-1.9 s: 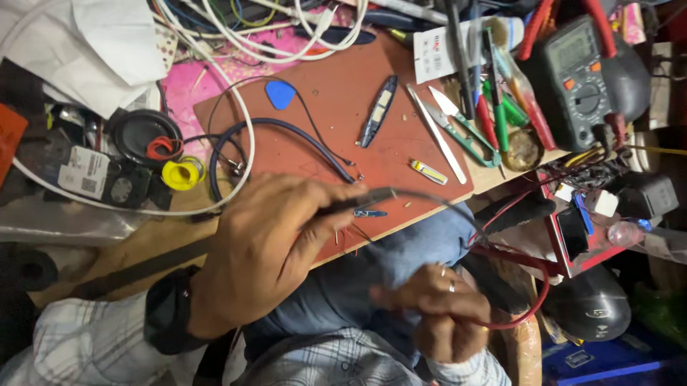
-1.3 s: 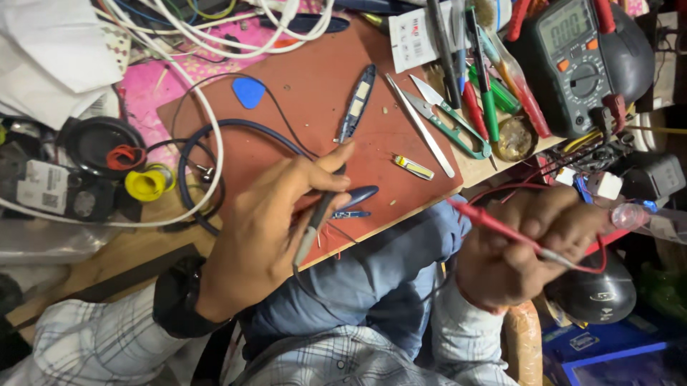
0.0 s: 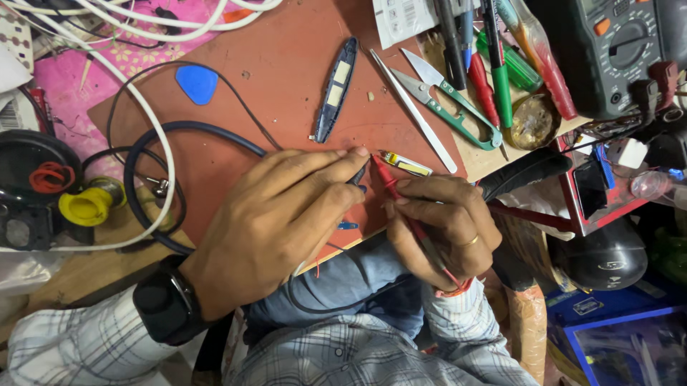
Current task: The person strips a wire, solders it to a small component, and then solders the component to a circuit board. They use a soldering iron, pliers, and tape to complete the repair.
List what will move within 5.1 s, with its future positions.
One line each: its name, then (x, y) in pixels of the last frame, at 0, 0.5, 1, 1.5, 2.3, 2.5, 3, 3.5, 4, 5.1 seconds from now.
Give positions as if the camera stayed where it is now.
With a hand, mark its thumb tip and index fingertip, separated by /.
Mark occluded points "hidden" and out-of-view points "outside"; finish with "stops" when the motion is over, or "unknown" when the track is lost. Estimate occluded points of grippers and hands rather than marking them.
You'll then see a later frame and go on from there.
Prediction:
red multimeter probe: (412, 222) (414, 221) (419, 222) (419, 223) (410, 216) (411, 216) (411, 217) (436, 216) (441, 209) (431, 198)
right hand: (387, 202)/(413, 202) (389, 199)/(415, 203) (395, 200)/(423, 206) (395, 199)/(422, 205) (394, 205)/(414, 207) (393, 204)/(415, 204) (394, 207)/(413, 205) (416, 202)/(435, 198) (383, 191)/(417, 176) (377, 184)/(401, 165)

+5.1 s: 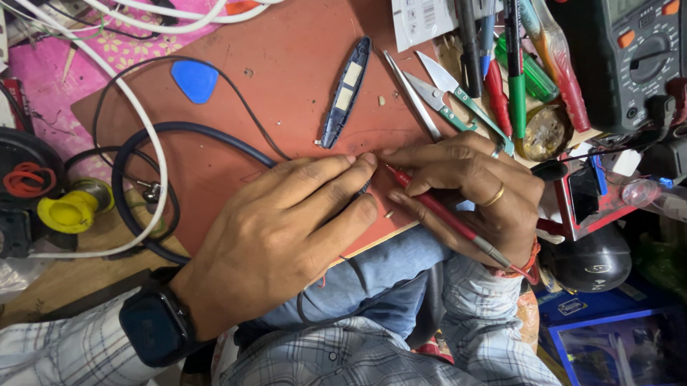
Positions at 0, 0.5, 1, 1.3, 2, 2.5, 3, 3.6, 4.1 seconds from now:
red multimeter probe: (442, 212) (443, 213) (448, 213) (451, 213) stops
left hand: (349, 225)/(367, 196) (351, 225)/(367, 198) (342, 250)/(362, 199) (345, 232)/(363, 196) (343, 236)/(360, 194) (341, 230)/(358, 198) (345, 223)/(355, 199) stops
right hand: (385, 195)/(413, 177) (394, 192)/(419, 179) (395, 190)/(418, 183) (400, 192)/(422, 184) (402, 189)/(423, 180) (404, 193)/(424, 183) (401, 192)/(423, 180) (400, 188)/(426, 181) (407, 193)/(425, 181)

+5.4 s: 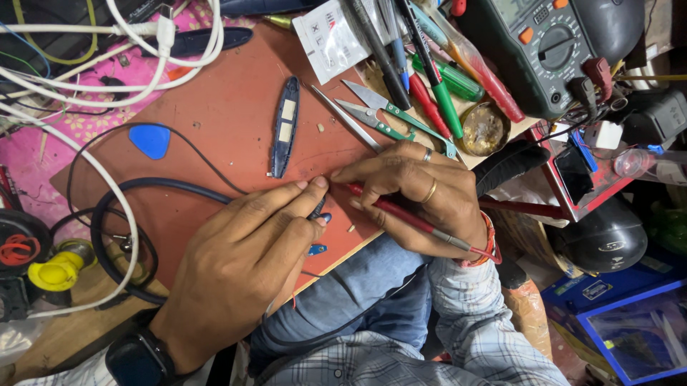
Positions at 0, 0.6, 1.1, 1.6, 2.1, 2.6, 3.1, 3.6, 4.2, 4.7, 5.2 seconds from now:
black multimeter probe: (317, 209) (317, 210) (317, 210) (315, 224) outside (549, 219) hidden hidden hidden hidden hidden
red multimeter probe: (403, 216) (402, 216) (402, 216) (440, 241) (439, 379) (612, 261) (476, 189) hidden hidden hidden hidden
small yellow and silver battery: hidden hidden hidden (369, 188) (369, 188) (369, 188) (369, 188) (369, 188) (333, 193) (331, 194) (323, 195)
left hand: (314, 237)/(313, 214) (313, 237)/(313, 217) (311, 238)/(311, 218) (305, 257)/(310, 238) (366, 375)/(360, 366) (243, 282)/(258, 247) (244, 228)/(252, 208) (255, 211)/(250, 198) (247, 199)/(250, 185) (240, 212)/(244, 196) (239, 219)/(241, 195)
right hand: (360, 207)/(372, 197) (361, 208)/(371, 197) (360, 208)/(372, 197) (380, 231)/(405, 212) (391, 345)/(394, 326) (568, 234)/(574, 221) (490, 190)/(481, 182) (442, 229)/(452, 221) (340, 201)/(340, 183) (345, 196)/(349, 182) (311, 212)/(303, 196)

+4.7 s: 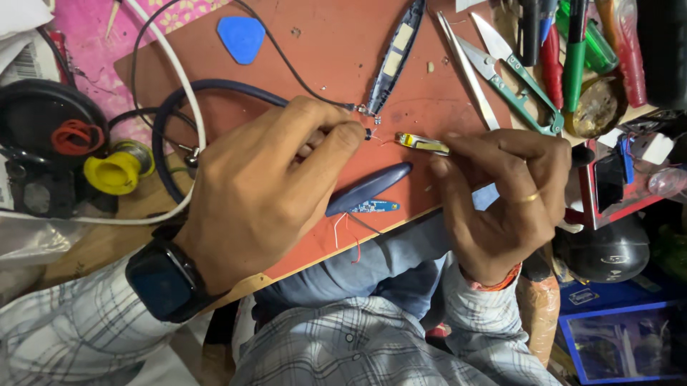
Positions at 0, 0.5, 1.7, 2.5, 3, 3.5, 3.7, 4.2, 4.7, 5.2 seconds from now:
left hand: (340, 141)/(355, 123) (338, 148)/(354, 120) (356, 136)/(370, 114) (356, 134)/(355, 126) (347, 129)/(354, 116) (343, 136)/(355, 120) (345, 138)/(358, 118) (361, 141)/(368, 118) stops
right hand: (436, 149)/(456, 133) (394, 160)/(402, 138) (584, 145)/(591, 137) unknown

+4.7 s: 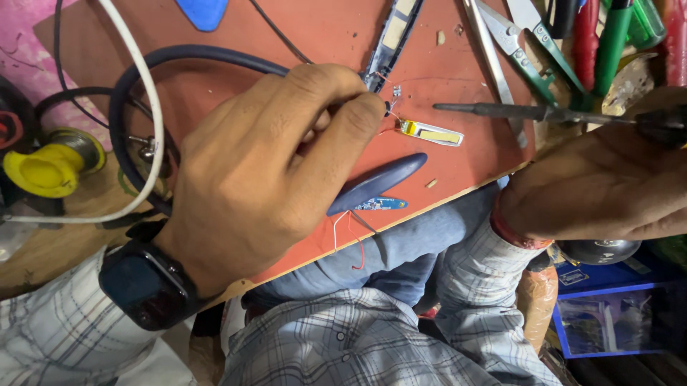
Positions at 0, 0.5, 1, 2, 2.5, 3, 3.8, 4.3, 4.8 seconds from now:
small yellow and silver battery: (432, 133) (432, 133) (432, 133) (432, 133) (432, 133) (434, 173) (438, 235) (365, 213) hidden
orange and yellow soldering iron: (657, 122) (639, 132) (639, 128) (623, 203) (614, 243) (640, 210) (682, 192) (572, 262) (512, 272)
navy neckband earphone: (132, 72) (130, 74) (129, 74) (134, 66) (137, 59) (147, 65) stops
left hand: (359, 128)/(367, 97) (356, 131)/(368, 100) (348, 138)/(366, 96) (352, 148)/(373, 126) (381, 147)/(398, 134) (454, 211)/(463, 190) (452, 227)/(462, 188) (412, 182)/(414, 166) (402, 171)/(398, 156)
right hand: outside/(669, 129) outside/(636, 139) (686, 172)/(642, 144) (672, 228)/(674, 190) (608, 289)/(653, 246) (454, 196)/(578, 251) (512, 217)/(613, 238) (542, 361)/(583, 302) (525, 303)/(554, 275)

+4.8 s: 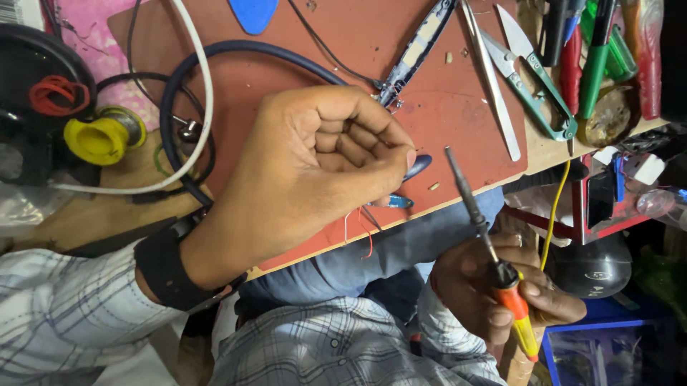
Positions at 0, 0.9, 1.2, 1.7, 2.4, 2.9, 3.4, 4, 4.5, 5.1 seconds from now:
small yellow and silver battery: hidden hidden hidden hidden hidden hidden hidden (313, 178) (279, 181) (317, 160)
orange and yellow soldering iron: (500, 274) (488, 276) (490, 277) (490, 276) (549, 270) (569, 237) (673, 260) (680, 246) (654, 216) (601, 134)
left hand: (405, 164)/(402, 152) (406, 166)/(406, 153) (405, 169)/(405, 153) (408, 173)/(407, 153) (404, 172)/(403, 158) (388, 166)/(388, 154) (383, 179)/(388, 154) (349, 188)/(355, 149) (315, 189)/(314, 146) (344, 161)/(347, 132)
right hand: (511, 302)/(538, 280) (477, 307)/(513, 278) (479, 302)/(487, 276) (497, 314)/(531, 286) (556, 307)/(570, 281) (587, 248)/(581, 231) outside outside outside (671, 166)/(642, 161)

